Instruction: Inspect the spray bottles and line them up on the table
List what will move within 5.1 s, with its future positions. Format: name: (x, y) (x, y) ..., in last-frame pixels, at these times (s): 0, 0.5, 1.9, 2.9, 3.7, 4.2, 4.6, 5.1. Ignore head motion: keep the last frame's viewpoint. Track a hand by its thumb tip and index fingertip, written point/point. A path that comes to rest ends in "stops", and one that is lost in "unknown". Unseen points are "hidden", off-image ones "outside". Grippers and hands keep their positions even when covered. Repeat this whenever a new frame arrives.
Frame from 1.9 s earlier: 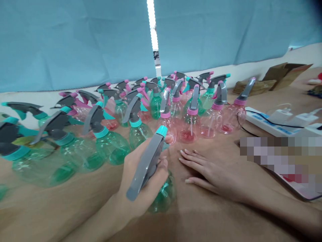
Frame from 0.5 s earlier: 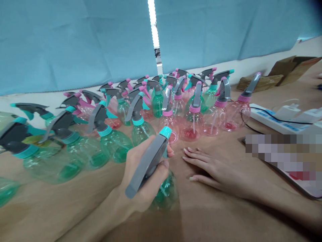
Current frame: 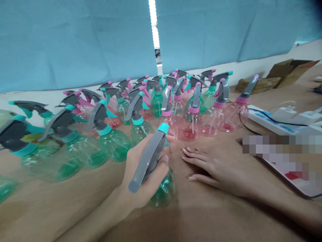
left hand: (164, 157)/(161, 159) (165, 156)/(170, 150) (168, 160)/(168, 157) (165, 156)/(170, 144) (165, 158)/(166, 154) (163, 157)/(168, 154) (163, 158)/(166, 156) (166, 155)/(171, 141)

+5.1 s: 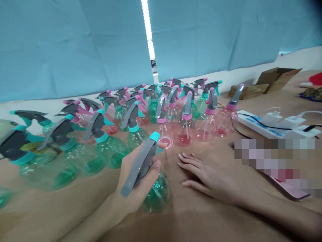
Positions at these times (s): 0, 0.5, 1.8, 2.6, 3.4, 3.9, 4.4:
green spray bottle with grey trigger head: (150, 177) (151, 178) (150, 181) (151, 178) (153, 177) (138, 201) outside
left hand: (159, 161)/(164, 148) (157, 161)/(164, 149) (157, 167)/(161, 164) (157, 164)/(160, 158) (161, 160)/(161, 158) (145, 202)/(145, 188) outside

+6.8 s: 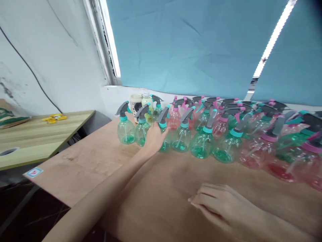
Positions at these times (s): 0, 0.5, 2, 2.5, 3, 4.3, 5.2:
green spray bottle with grey trigger head: (162, 133) (190, 177) hidden (261, 168) (262, 165) (256, 167) (254, 167)
left hand: (168, 128)/(162, 125) (202, 172)/(189, 165) unknown
right hand: (200, 203)/(191, 208) (195, 219)/(193, 170) (263, 202)/(252, 175) (266, 202)/(250, 180) (268, 201)/(252, 178) (270, 201)/(253, 177) (270, 201)/(254, 177)

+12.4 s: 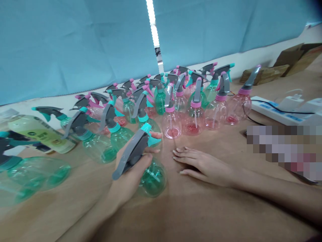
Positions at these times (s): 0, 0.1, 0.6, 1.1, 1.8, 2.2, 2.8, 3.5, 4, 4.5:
left hand: (154, 153)/(158, 134) (154, 153)/(157, 133) (154, 153)/(159, 136) (154, 153)/(158, 138) (151, 153)/(155, 150) (152, 154)/(153, 151) (155, 152)/(155, 137) (153, 153)/(159, 139) (152, 155)/(157, 147) (153, 153)/(155, 147)

